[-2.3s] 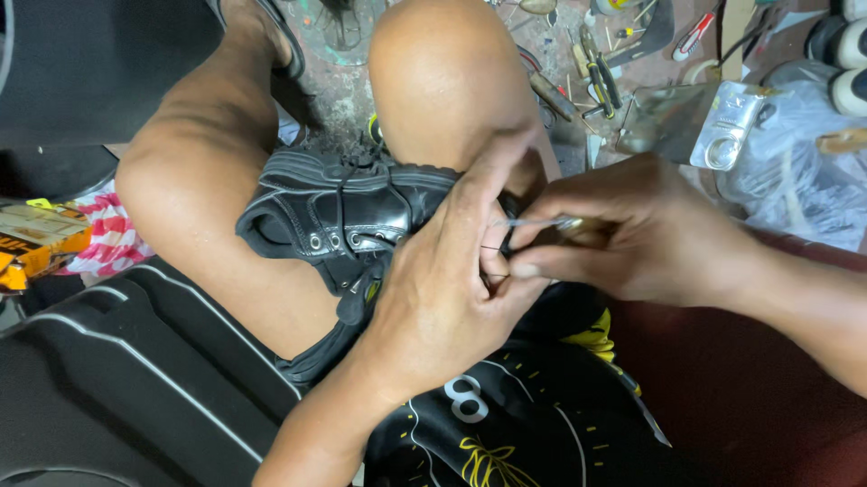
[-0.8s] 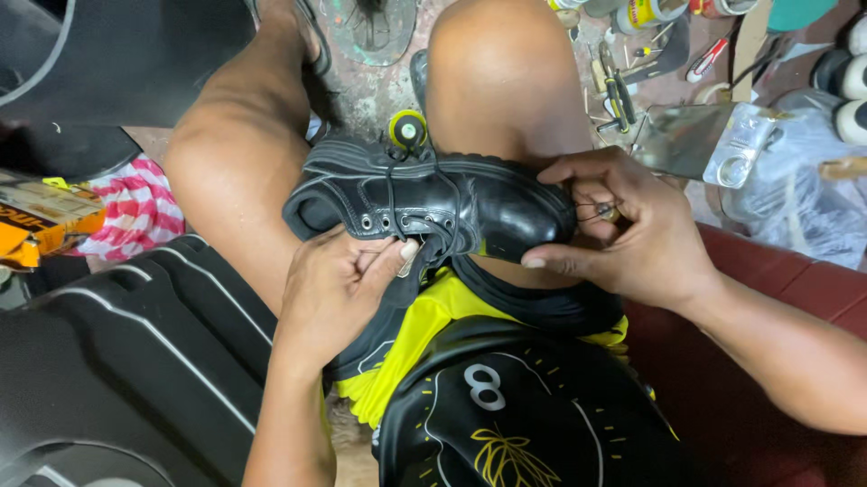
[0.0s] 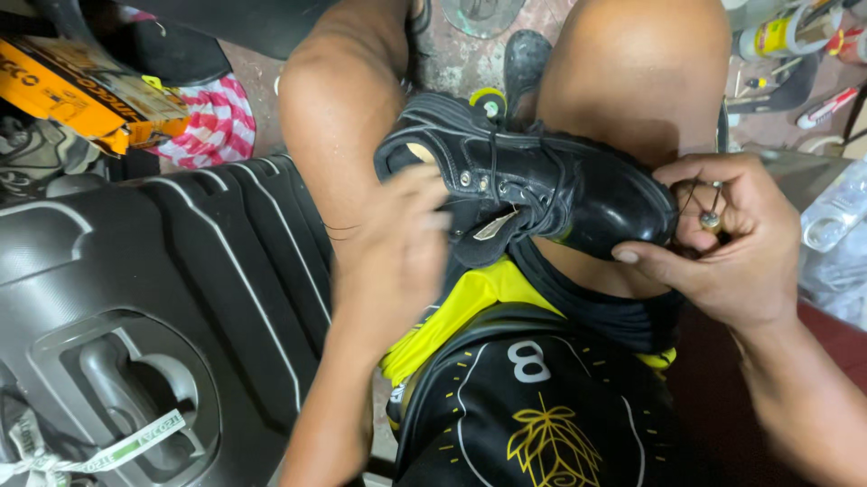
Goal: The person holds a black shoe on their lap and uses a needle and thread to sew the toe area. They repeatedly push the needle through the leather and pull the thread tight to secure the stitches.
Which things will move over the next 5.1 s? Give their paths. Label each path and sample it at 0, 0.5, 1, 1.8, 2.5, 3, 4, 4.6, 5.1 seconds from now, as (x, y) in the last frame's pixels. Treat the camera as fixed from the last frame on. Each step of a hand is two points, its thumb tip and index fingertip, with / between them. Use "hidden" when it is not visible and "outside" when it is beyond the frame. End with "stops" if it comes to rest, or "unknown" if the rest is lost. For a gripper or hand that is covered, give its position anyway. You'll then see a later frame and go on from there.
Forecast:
black leather shoe: (526, 187) (517, 190) (508, 188) (491, 183) (501, 195) (521, 222) (488, 167) (486, 164) (481, 164)
sewing awl with wooden handle: (710, 219) (701, 238) (665, 231) (607, 219) (677, 138) (793, 261) (626, 258) (617, 253) (610, 249)
black sewing thread: (341, 230) (348, 234) (346, 231) (342, 226) (338, 222) (653, 224) (647, 205) stops
left hand: (426, 226)/(435, 196) (490, 216)/(463, 220) (449, 202)/(445, 200) (475, 225)/(454, 231) (458, 227)/(464, 220) (545, 293)/(547, 232) (533, 274)/(510, 200) (537, 269)/(517, 188) (551, 273)/(527, 201)
right hand: (622, 253)/(671, 183) (611, 267)/(657, 184) (617, 292)/(638, 184) (588, 219)/(627, 239) (642, 141)/(654, 184) (810, 198)/(782, 203) (658, 280)/(638, 251) (659, 279)/(636, 252) (646, 266)/(623, 246)

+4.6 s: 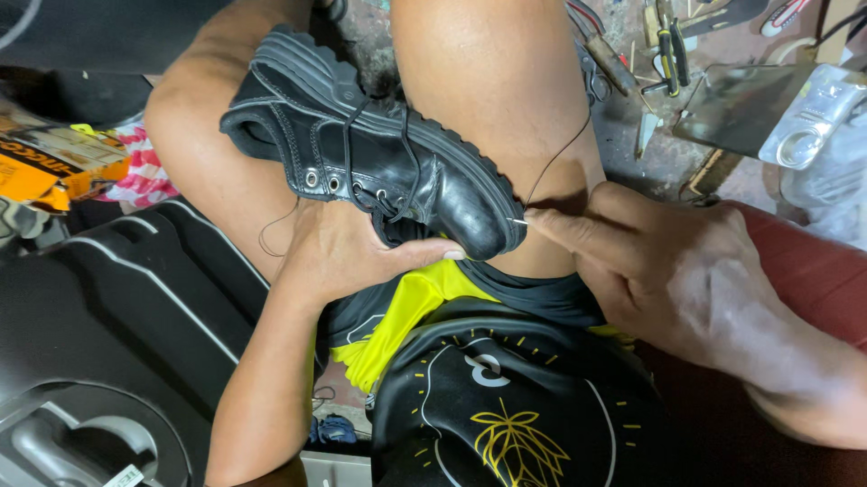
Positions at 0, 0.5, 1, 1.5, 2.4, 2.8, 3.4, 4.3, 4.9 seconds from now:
black leather shoe: (377, 156) (374, 157) (373, 151) (365, 140) (480, 145) (454, 152) (404, 170) (390, 175) (392, 187)
sewing awl with wooden handle: (528, 223) (525, 219) (525, 217) (517, 208) (686, 166) (678, 188) (566, 207) (538, 206) (581, 217)
black sewing thread: (558, 156) (558, 156) (558, 156) (558, 156) (269, 218) (290, 255) (594, 144) (592, 143) (575, 177)
left hand: (457, 255)/(420, 173) (472, 256)/(436, 184) (477, 252)/(427, 206) (473, 242)/(427, 189) (343, 245)/(303, 217) (223, 247)/(245, 250) (419, 218)/(424, 200) (409, 231)/(425, 217) (394, 245)/(417, 221)
right hand: (578, 243)/(545, 219) (566, 230)/(535, 214) (585, 231)/(554, 214) (533, 216)/(545, 209) (650, 179)/(645, 180) (642, 198)/(621, 188) (633, 248)/(612, 235) (562, 217)/(552, 204) (573, 230)/(641, 204)

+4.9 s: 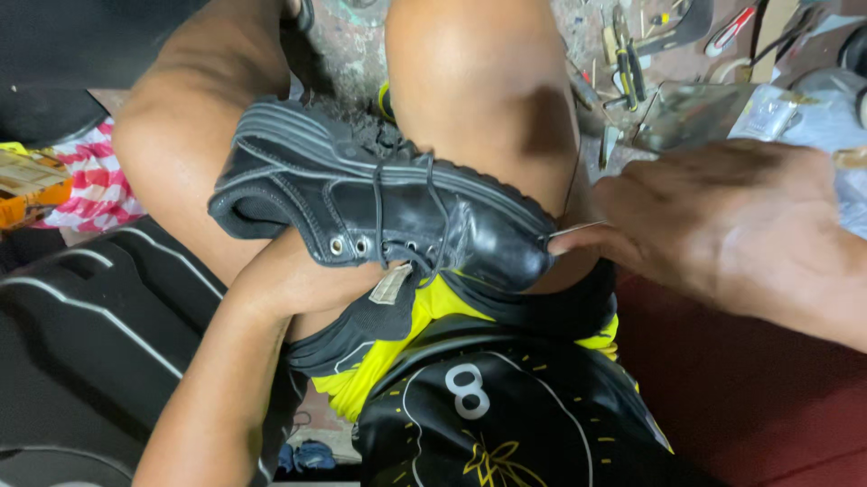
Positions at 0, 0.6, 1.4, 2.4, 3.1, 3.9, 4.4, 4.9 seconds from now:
black leather shoe: (383, 200) (392, 205) (392, 205) (369, 189) (388, 203) (394, 206) stops
sewing awl with wooden handle: (585, 227) (662, 229) (672, 213) hidden (593, 241) (601, 238) (584, 242) (573, 249)
black sewing thread: (572, 183) (570, 249) (588, 243) (569, 173) (401, 218) (234, 263) (229, 264) (235, 262)
left hand: (389, 261)/(411, 234) (446, 332)/(432, 300) (524, 270)/(541, 173) (575, 285)/(554, 139) (337, 251)/(302, 283) (379, 258)/(371, 237) (373, 264)/(382, 238) (370, 257)/(374, 233)
right hand: (577, 241)/(645, 213) (620, 273)/(714, 233) (624, 254)/(621, 246) (594, 265)/(575, 227) (518, 288)/(539, 195) (528, 284)/(554, 190) (516, 288)/(527, 197) (519, 304)/(525, 178)

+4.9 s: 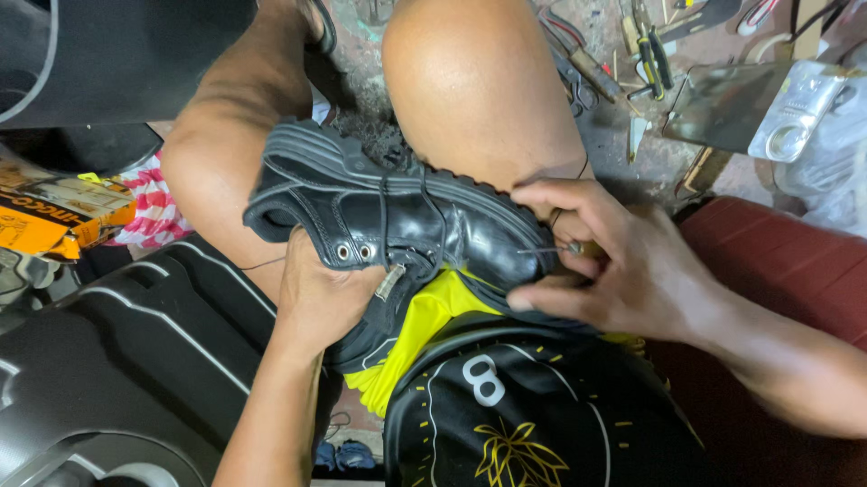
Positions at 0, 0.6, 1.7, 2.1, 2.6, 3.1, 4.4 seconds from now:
black leather shoe: (400, 216) (406, 212) (407, 213) (392, 219) (388, 210) (388, 206) (380, 202)
sewing awl with wooden handle: (572, 249) (592, 246) (609, 148) (572, 192) (535, 237) (524, 238) hidden
black sewing thread: (260, 265) (272, 253) (560, 182) stops
left hand: (381, 261)/(384, 238) (386, 262)/(391, 229) (463, 324)/(467, 241) (482, 280)/(473, 252) (480, 280)/(472, 257) (485, 284)/(469, 264) (487, 272)/(459, 224)
right hand: (521, 303)/(524, 183) (581, 271)/(585, 257) (587, 167)/(584, 196) (625, 207)/(590, 185) (585, 256)/(542, 225) (605, 278)/(552, 237) (554, 246)/(544, 238)

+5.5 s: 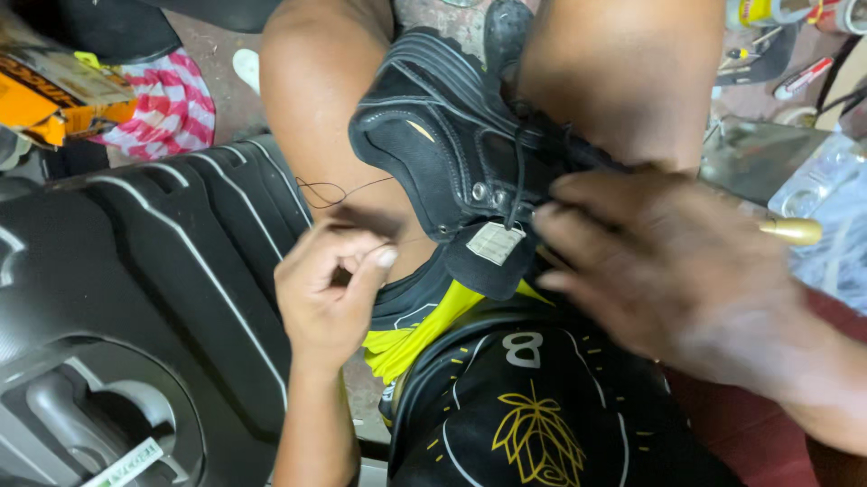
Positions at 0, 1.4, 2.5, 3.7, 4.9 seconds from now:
black leather shoe: (488, 156) (476, 166) (471, 184) (452, 170) (478, 180)
sewing awl with wooden handle: (786, 231) (698, 239) (620, 235) (629, 217) (785, 212)
black sewing thread: (332, 193) (698, 179) (373, 182) (366, 172) (649, 229)
left hand: (396, 247)/(383, 241) (388, 208)/(399, 214) (476, 235)/(487, 222) (469, 221)/(481, 210) (423, 227)/(437, 202)
right hand: (556, 285)/(549, 220) (660, 257)/(650, 234) (661, 258)/(659, 265) (633, 255)/(642, 238) (709, 248)/(773, 243)

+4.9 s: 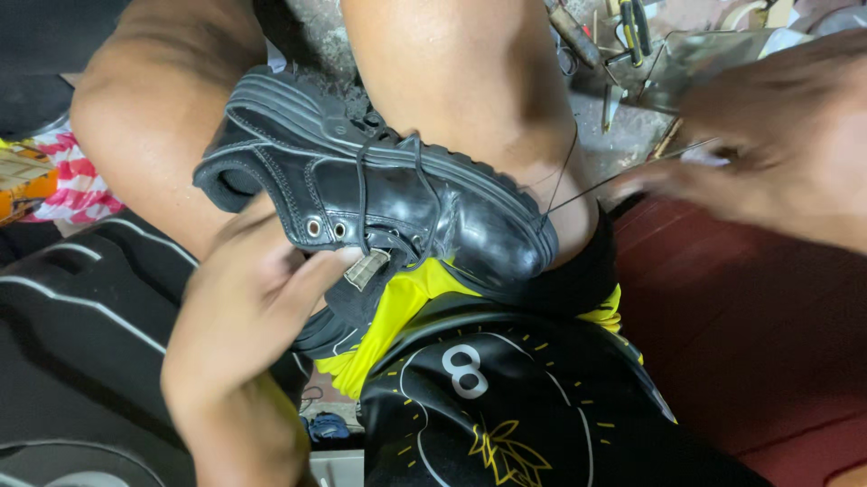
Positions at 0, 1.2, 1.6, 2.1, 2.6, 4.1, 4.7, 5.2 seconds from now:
black leather shoe: (379, 192) (363, 167) (360, 181) (363, 178) (389, 177) (379, 188) (388, 178) (383, 191)
sewing awl with wooden handle: (711, 149) (674, 196) (648, 207) (618, 219) (590, 231) (587, 198) (580, 212) (644, 235)
black sewing thread: (583, 193) (566, 239) (519, 227) (511, 281) (583, 133) (250, 258) (228, 255) (556, 176)
left hand: (332, 257)/(340, 228) (544, 252)/(551, 121) (561, 296)/(503, 109) (562, 281)/(534, 135) (366, 252)/(344, 208) (120, 289)/(113, 283) (379, 236)/(376, 218) (373, 221)/(368, 207)
right hand: (648, 200)/(716, 179) (611, 250)/(609, 237) (607, 215)/(596, 186) (581, 258)/(554, 222) (515, 284)/(535, 184) (520, 261)/(539, 164) (507, 267)/(523, 170) (599, 308)/(578, 147)

